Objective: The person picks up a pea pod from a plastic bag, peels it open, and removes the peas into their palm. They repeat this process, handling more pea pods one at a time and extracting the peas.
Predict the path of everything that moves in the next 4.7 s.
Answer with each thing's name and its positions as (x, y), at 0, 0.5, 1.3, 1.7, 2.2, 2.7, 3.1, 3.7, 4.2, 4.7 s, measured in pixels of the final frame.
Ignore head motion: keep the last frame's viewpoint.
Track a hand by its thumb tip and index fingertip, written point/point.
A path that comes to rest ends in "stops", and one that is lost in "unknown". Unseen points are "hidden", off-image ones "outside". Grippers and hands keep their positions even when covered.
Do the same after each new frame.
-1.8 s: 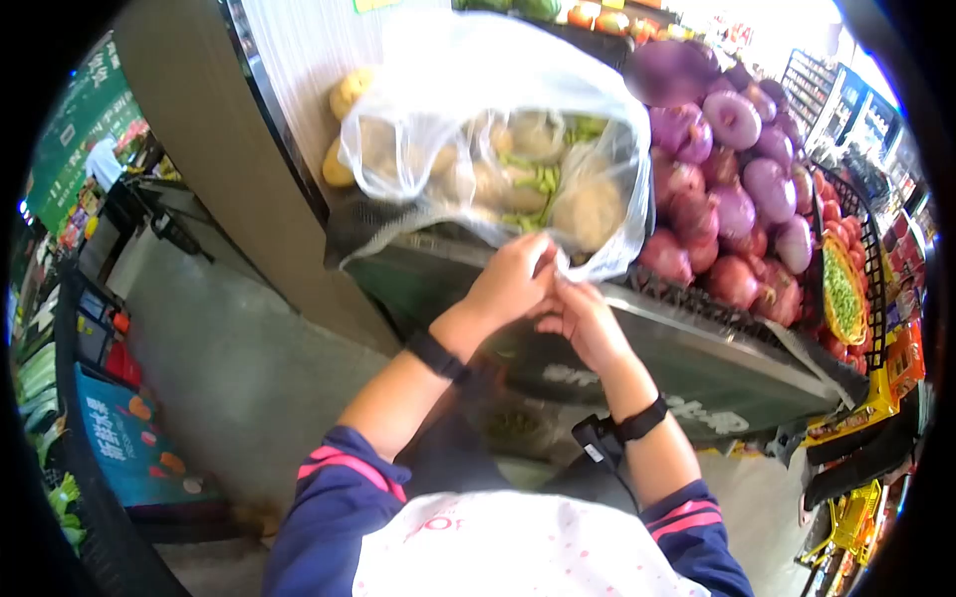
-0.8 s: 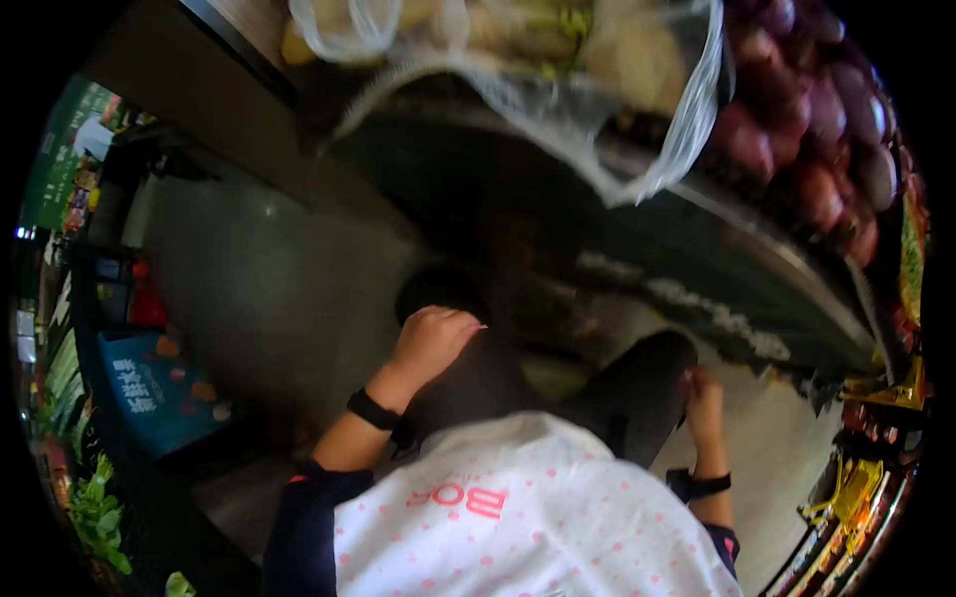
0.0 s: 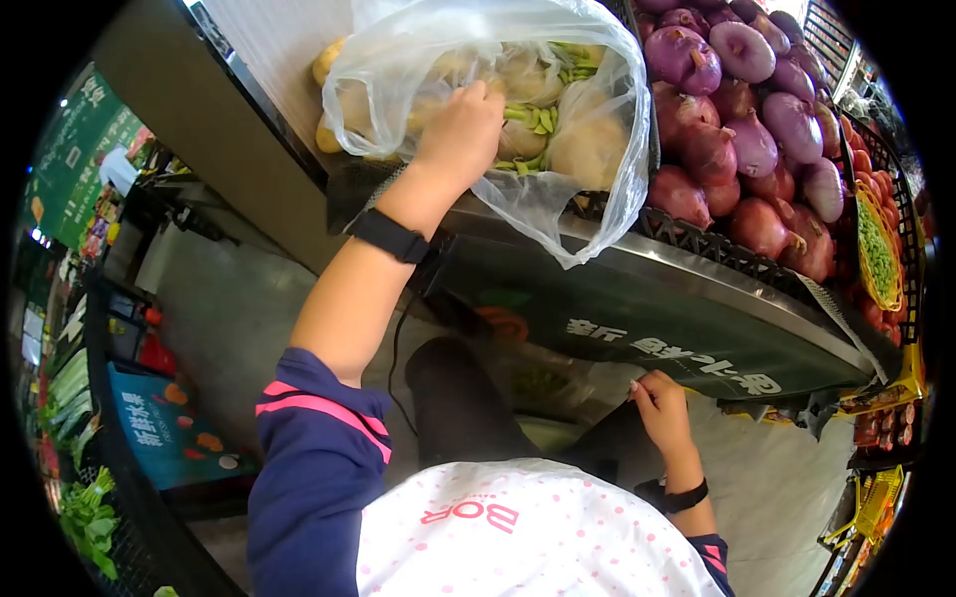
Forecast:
green pea pod: hidden (536, 401) (520, 410) (518, 400) (514, 389) (528, 397) (537, 408) (528, 407) (525, 421) (524, 405)
left hand: (496, 115)/(495, 106) (516, 395)/(523, 382) (518, 402)/(523, 412) (496, 363)/(510, 373) (513, 392)/(519, 396) (522, 410)/(516, 408) (531, 425)/(520, 420) (529, 420)/(526, 434) (526, 414)/(522, 427) (517, 383)/(524, 400)
right hand: (635, 383)/(641, 390) (549, 388)/(548, 416) (520, 412)/(535, 412) (502, 442)/(511, 435) (568, 382)/(569, 379) (523, 398)/(527, 413) (525, 411)/(538, 424) (527, 407)/(532, 427) (530, 407)/(530, 427) (532, 407)/(541, 422)

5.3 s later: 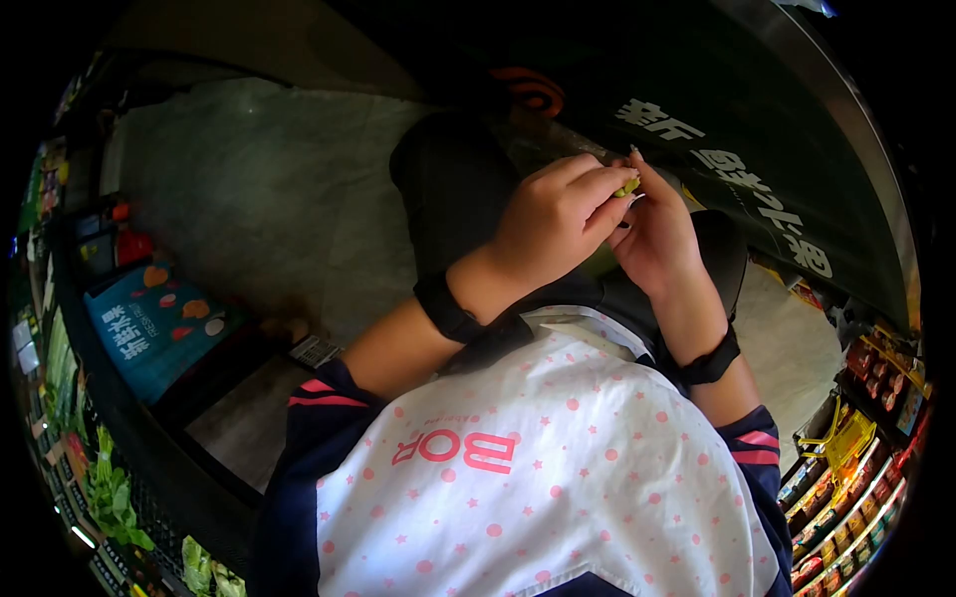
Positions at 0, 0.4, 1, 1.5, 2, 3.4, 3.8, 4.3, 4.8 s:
green pea pod: (627, 187) (632, 188) (646, 193) (636, 186) (642, 178) (653, 199) (643, 177) (629, 150) (632, 160)
shelled green peas: hidden hidden hidden hidden hidden hidden hidden (648, 198) (679, 192)
left hand: (618, 190)/(626, 172) (625, 204)/(634, 188) (644, 203)/(620, 197) (632, 194)/(612, 184) (628, 171)/(627, 160) (629, 189)/(678, 170) (637, 198)/(674, 177) (617, 164)/(631, 151) (643, 176)/(649, 161)
right hand: (639, 153)/(618, 165) (636, 155)/(614, 165) (643, 156)/(624, 165) (630, 163)/(612, 169) (655, 152)/(620, 148) (656, 154)/(631, 150) (651, 162)/(628, 158) (665, 168)/(641, 163) (702, 172)/(674, 154)

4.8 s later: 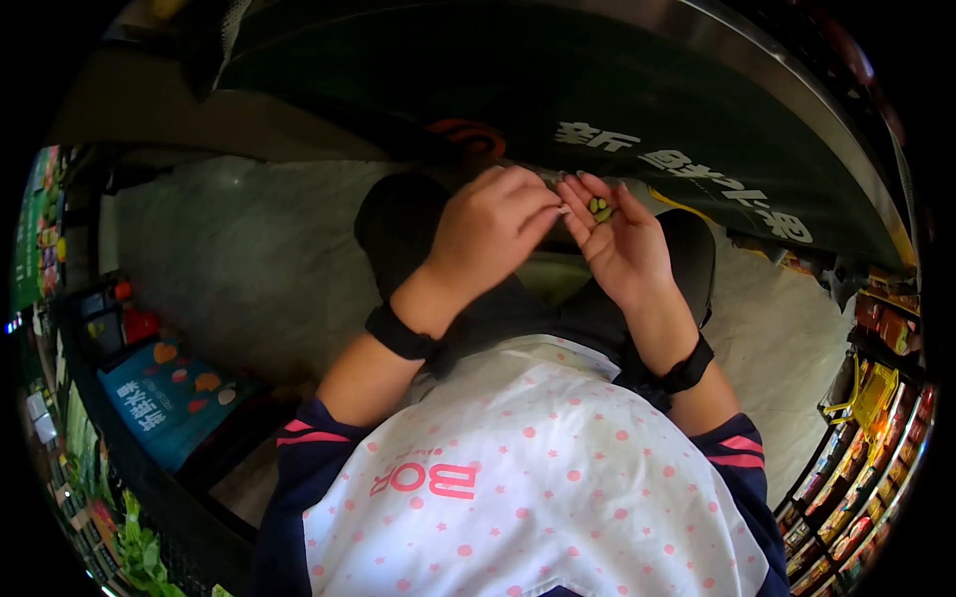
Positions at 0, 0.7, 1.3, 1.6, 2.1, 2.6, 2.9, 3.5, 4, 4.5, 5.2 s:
green pea pod: (526, 197) (534, 209) (543, 226) (510, 180) (430, 219) (483, 240) hidden hidden hidden hidden hidden
shelled green peas: (599, 209) (556, 229) hidden hidden hidden hidden hidden hidden hidden hidden hidden
left hand: (548, 207)/(550, 192) (521, 213)/(526, 196) (528, 230)/(527, 219) (501, 187)/(516, 189) (419, 219)/(427, 241) (467, 243)/(460, 240) (531, 259)/(516, 248) (581, 293)/(564, 296) (573, 309)/(549, 320) (542, 217)/(527, 217) outside
right hand: (619, 182)/(585, 174) (574, 186)/(555, 210) (556, 207)/(566, 245) (546, 223)/(566, 261) (509, 165)/(527, 194) (487, 201)/(495, 244) (523, 218)/(519, 260) (575, 247)/(584, 296) (567, 265)/(585, 319) (630, 208)/(629, 223) (763, 186)/(744, 156)

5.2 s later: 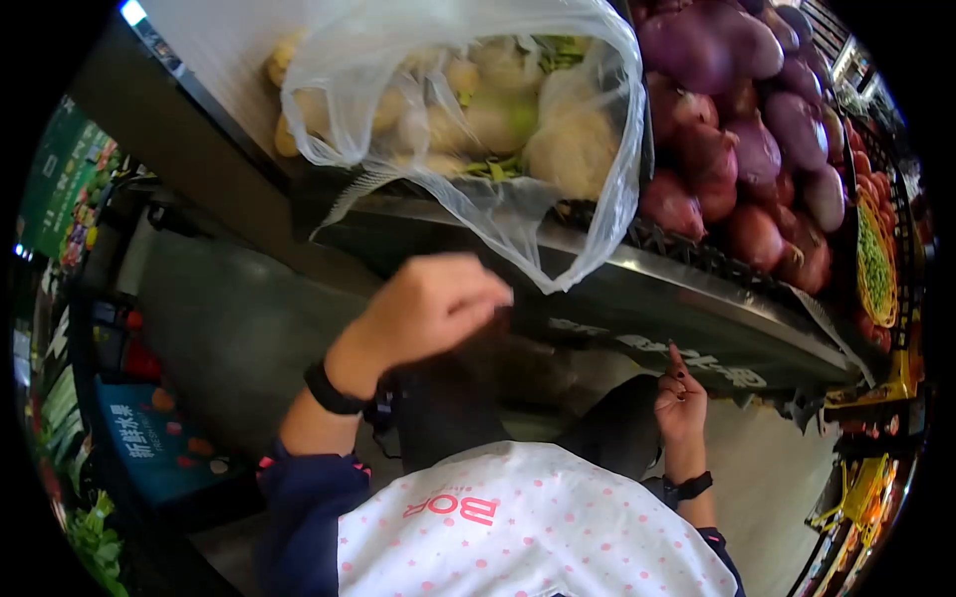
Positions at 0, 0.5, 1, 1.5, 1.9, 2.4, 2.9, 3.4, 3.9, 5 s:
green pea pod: hidden hidden hidden (542, 347) (538, 359) (524, 373) (514, 369) (477, 325) (469, 342) (519, 373)
left hand: (484, 298)/(495, 295) (510, 128)/(506, 125) (470, 120)/(465, 117) (533, 351)/(541, 336) (518, 362)/(521, 359) (518, 384)/(506, 406) (513, 353)/(524, 379) (485, 325)/(500, 325) (462, 347)/(469, 372) (507, 392)/(499, 388)
right hand: (686, 363)/(674, 342) (631, 367)/(624, 372) (620, 362)/(615, 373) (555, 350)/(531, 378) (555, 349)/(554, 366) (518, 382)/(541, 390) (522, 374)/(538, 381) (524, 371)/(535, 369) (500, 350)/(520, 358) (501, 382)/(507, 393)

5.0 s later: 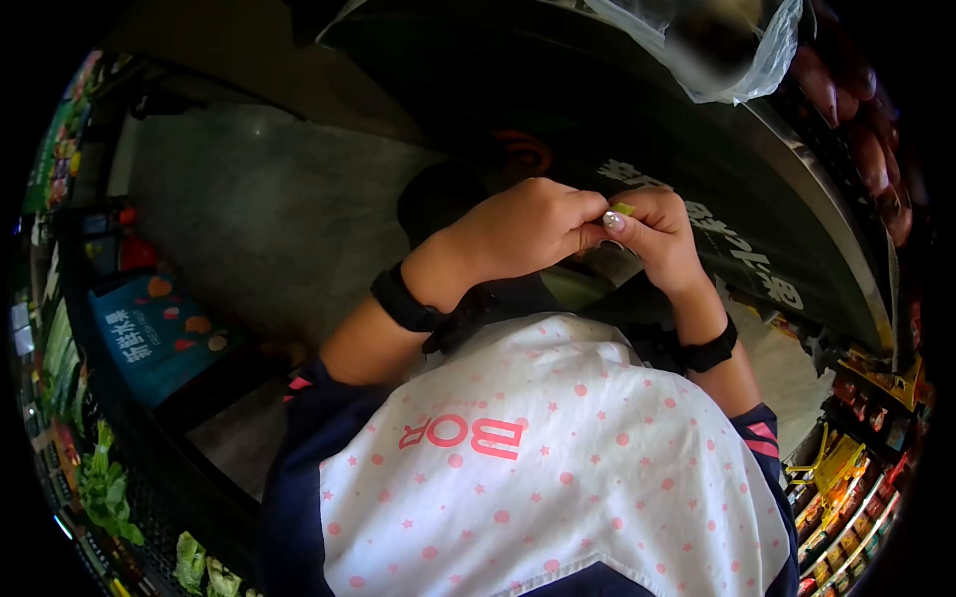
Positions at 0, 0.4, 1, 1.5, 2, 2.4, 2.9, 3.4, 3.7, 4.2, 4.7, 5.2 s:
green pea pod: (621, 209) (619, 217) (631, 180) (641, 198) (638, 205) (641, 208) (636, 212) (626, 190) (617, 182) (628, 177) (629, 177) (625, 165)
left hand: (601, 234)/(589, 226) (618, 220)/(613, 247) (617, 185)/(606, 184) (625, 203)/(618, 192) (625, 214)/(621, 208) (626, 213)/(628, 205) (624, 212)/(617, 206) (618, 196)/(604, 195) (618, 177)/(602, 184) (616, 182)/(605, 182) (626, 178)/(614, 183) (619, 170)/(610, 174)
right hand: (602, 216)/(599, 235) (622, 216)/(604, 240) (642, 157)/(630, 185) (626, 160)/(614, 173) (623, 169)/(600, 176) (635, 170)/(603, 184) (640, 172)/(603, 182) (647, 169)/(608, 188) (643, 168)/(612, 181) (651, 170)/(611, 179) (644, 172)/(614, 174) (641, 172)/(613, 171)

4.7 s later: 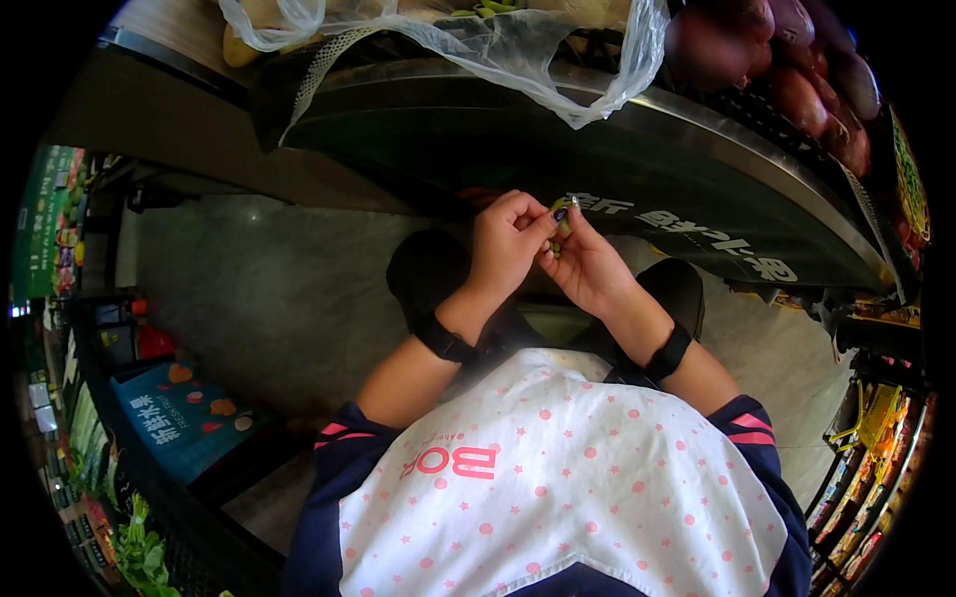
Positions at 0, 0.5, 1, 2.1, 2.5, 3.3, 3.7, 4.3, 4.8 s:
green pea pod: hidden hidden hidden hidden hidden (547, 202) (549, 226) (541, 226) (533, 195)
shelled green peas: (554, 248) (556, 243) (606, 254) (688, 266) hidden hidden hidden hidden hidden
left hand: (558, 212)/(548, 220) (551, 206)/(544, 212) (544, 204)/(541, 200) (482, 1)/outside outside (538, 201)/(533, 199) (543, 238)/(543, 257) (538, 208)/(549, 227) (525, 192)/(546, 208)
right hand: (576, 201)/(549, 211) (571, 202)/(545, 209) (601, 219)/(594, 229) (688, 240)/(674, 219) (686, 228)/(673, 241) (579, 190)/(577, 232) (548, 234)/(568, 246) (547, 230)/(564, 236) (546, 268)/(563, 272)

